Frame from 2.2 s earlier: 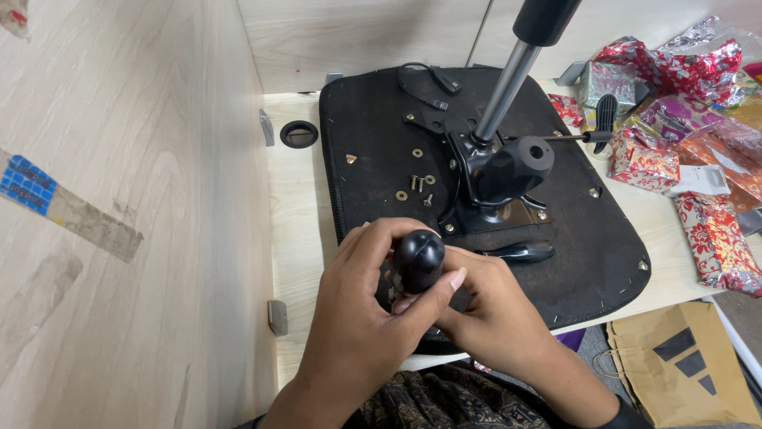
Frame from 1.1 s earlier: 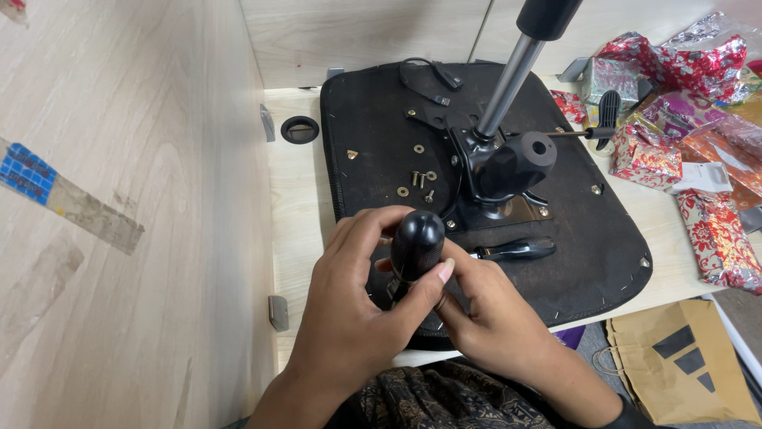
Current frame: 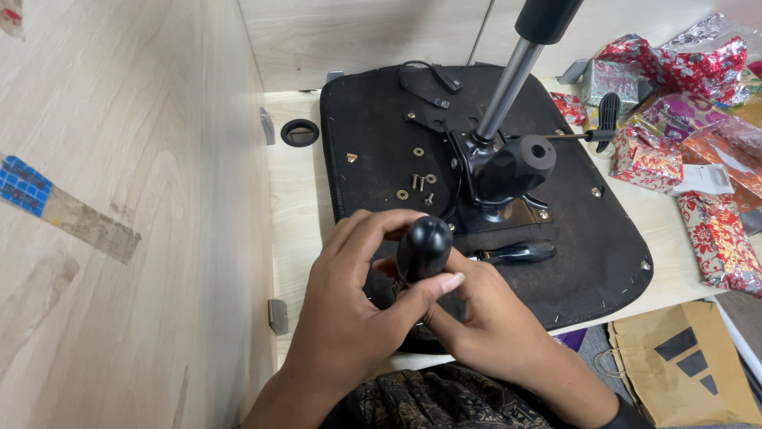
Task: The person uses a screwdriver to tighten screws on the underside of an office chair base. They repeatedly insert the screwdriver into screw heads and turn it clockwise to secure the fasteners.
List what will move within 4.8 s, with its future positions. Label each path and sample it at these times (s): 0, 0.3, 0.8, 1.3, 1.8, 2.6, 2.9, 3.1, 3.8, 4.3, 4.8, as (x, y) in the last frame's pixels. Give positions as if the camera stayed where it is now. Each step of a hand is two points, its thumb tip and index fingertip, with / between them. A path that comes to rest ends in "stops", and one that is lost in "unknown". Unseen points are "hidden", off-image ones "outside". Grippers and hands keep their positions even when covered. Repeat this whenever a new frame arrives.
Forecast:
black-handled screwdriver: (421, 254) (419, 260) (421, 243) (404, 254) (417, 261) (414, 263) (415, 256) (428, 238) (407, 252) (415, 270) (414, 234)
left hand: (449, 279)/(426, 230) (456, 283)/(427, 240) (435, 270)/(422, 208) (436, 271)/(412, 227) (452, 282)/(423, 235) (453, 279)/(422, 229) (457, 272)/(433, 198) (438, 266)/(421, 185) (445, 277)/(426, 207) (462, 284)/(426, 240) (427, 253)/(412, 199)
right hand: (413, 301)/(395, 261) (410, 303)/(402, 274) (410, 292)/(397, 259) (413, 296)/(397, 251) (411, 310)/(402, 253) (407, 315)/(392, 246) (414, 300)/(400, 262) (425, 283)/(412, 239) (419, 294)/(406, 243) (410, 307)/(407, 256) (411, 284)/(400, 245)

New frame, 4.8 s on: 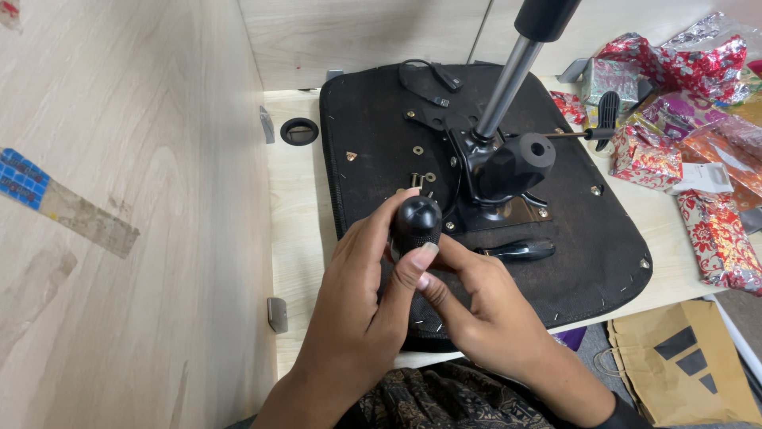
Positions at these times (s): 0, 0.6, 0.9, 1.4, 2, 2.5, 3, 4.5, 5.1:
black-handled screwdriver: (414, 231) (411, 272) (412, 259) (416, 286) (415, 258) (425, 272) (434, 261) (419, 265) (425, 267)
left hand: (427, 250)/(413, 196) (455, 281)/(434, 248) (437, 280)/(423, 214) (470, 303)/(435, 271) (442, 283)/(429, 237) (467, 289)/(434, 245) (456, 292)/(440, 229) (461, 278)/(437, 231) (458, 286)/(433, 238)
right hand: (412, 281)/(400, 243) (410, 311)/(402, 266) (418, 299)/(402, 275) (412, 323)/(402, 277) (411, 303)/(396, 255) (421, 309)/(411, 271) (417, 309)/(403, 264) (420, 300)/(422, 261) (422, 322)/(417, 254)

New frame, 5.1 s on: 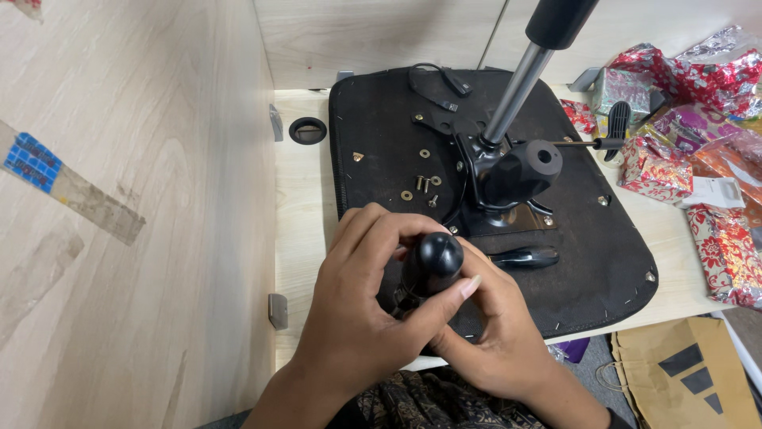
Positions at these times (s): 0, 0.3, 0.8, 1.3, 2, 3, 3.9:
left hand: (462, 286)/(439, 237) (463, 290)/(435, 253) (457, 278)/(444, 216) (476, 296)/(455, 243) (475, 291)/(437, 246) (473, 288)/(432, 248) (478, 301)/(445, 247)
right hand: (424, 321)/(422, 254) (424, 308)/(437, 269) (433, 292)/(423, 245) (420, 307)/(433, 265) (413, 311)/(425, 263) (424, 314)/(434, 260) (426, 320)/(417, 268)

